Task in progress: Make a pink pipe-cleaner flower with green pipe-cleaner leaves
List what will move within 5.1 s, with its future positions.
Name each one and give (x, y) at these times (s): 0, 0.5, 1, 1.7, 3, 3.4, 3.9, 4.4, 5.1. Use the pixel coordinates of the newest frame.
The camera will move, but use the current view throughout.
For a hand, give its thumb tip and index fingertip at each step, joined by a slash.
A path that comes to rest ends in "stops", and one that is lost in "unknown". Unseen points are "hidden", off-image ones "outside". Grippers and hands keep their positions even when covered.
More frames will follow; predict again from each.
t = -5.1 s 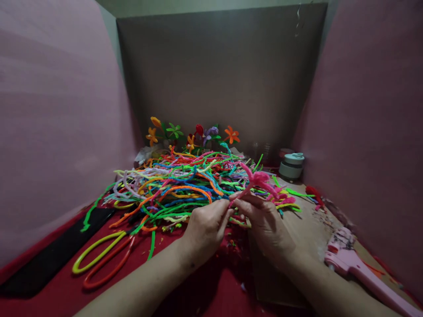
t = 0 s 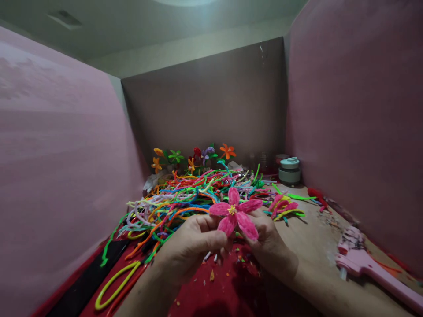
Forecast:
pink pipe-cleaner flower: (233, 212) (235, 214) (257, 193) (257, 198) (248, 195) (246, 191) (251, 197) (243, 190) (243, 191)
left hand: (231, 236)/(233, 240) (242, 241)/(250, 248) (236, 225)/(231, 221) (235, 228)/(236, 221) (233, 228)/(237, 230) (235, 221)/(237, 231) (237, 228)/(240, 235) (234, 224)/(237, 231) (236, 220)/(236, 232)
right hand: (238, 225)/(232, 234) (237, 228)/(236, 239) (240, 207)/(237, 209) (239, 213)/(240, 223) (236, 216)/(229, 218) (237, 218)/(230, 217) (236, 215)/(232, 219) (236, 220)/(231, 222) (236, 218)/(229, 213)

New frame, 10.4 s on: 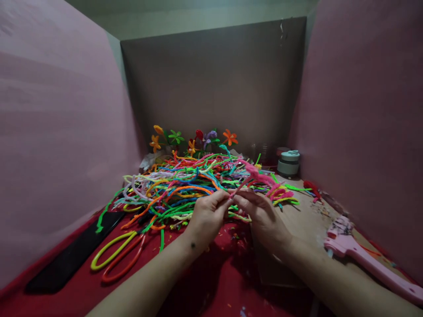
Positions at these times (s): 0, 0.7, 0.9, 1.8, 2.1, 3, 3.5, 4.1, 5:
right hand: (236, 197)/(230, 199) (236, 197)/(230, 198) (236, 198)/(230, 202) (237, 197)/(231, 198) (235, 197)/(228, 196) (238, 195)/(234, 197) (235, 198)/(230, 199) (236, 198)/(228, 190) (233, 202)/(231, 200)

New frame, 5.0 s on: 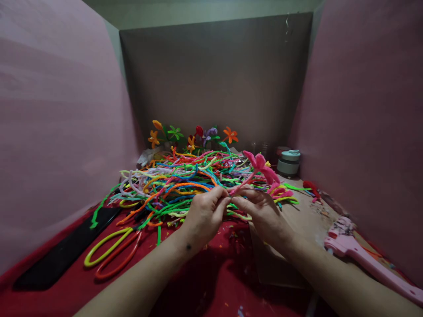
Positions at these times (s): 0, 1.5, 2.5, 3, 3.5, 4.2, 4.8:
pink pipe-cleaner flower: (258, 168) (260, 168) (268, 167) (269, 170) (254, 162) (263, 166) (262, 164)
left hand: (232, 199)/(232, 207) (228, 199)/(233, 204) (236, 205)/(243, 213) (235, 201)/(235, 205) (237, 202)/(236, 208) (240, 204)/(240, 209) (236, 200)/(235, 207)
right hand: (233, 199)/(231, 197) (237, 195)/(231, 195) (245, 201)/(238, 192) (239, 194)/(234, 191) unknown

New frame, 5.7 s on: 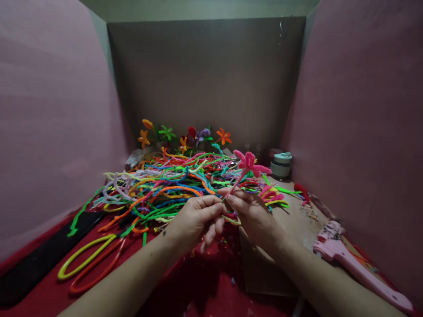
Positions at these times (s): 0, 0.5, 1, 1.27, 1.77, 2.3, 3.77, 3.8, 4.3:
pink pipe-cleaner flower: (248, 166) (249, 166) (245, 169) (247, 165) (315, 134) (357, 124) (325, 137) (326, 137) (292, 145)
small tape roll: hidden hidden hidden hidden (271, 174) (296, 164) (283, 169) (283, 170) (267, 181)
left hand: (225, 205)/(226, 213) (220, 197)/(226, 211) (225, 210)/(221, 218) (227, 211)/(221, 221) (222, 201)/(222, 203) (262, 196)/(265, 199) (258, 181)/(257, 185) (256, 179)/(255, 183) (246, 166)/(242, 174)
right hand: (228, 197)/(220, 193) (229, 196)/(225, 196) (226, 196)/(222, 200) (227, 197)/(221, 199) (284, 155)/(274, 157) (311, 145)/(297, 149) (290, 156)/(280, 156) (291, 156)/(280, 156) (266, 167)/(257, 168)

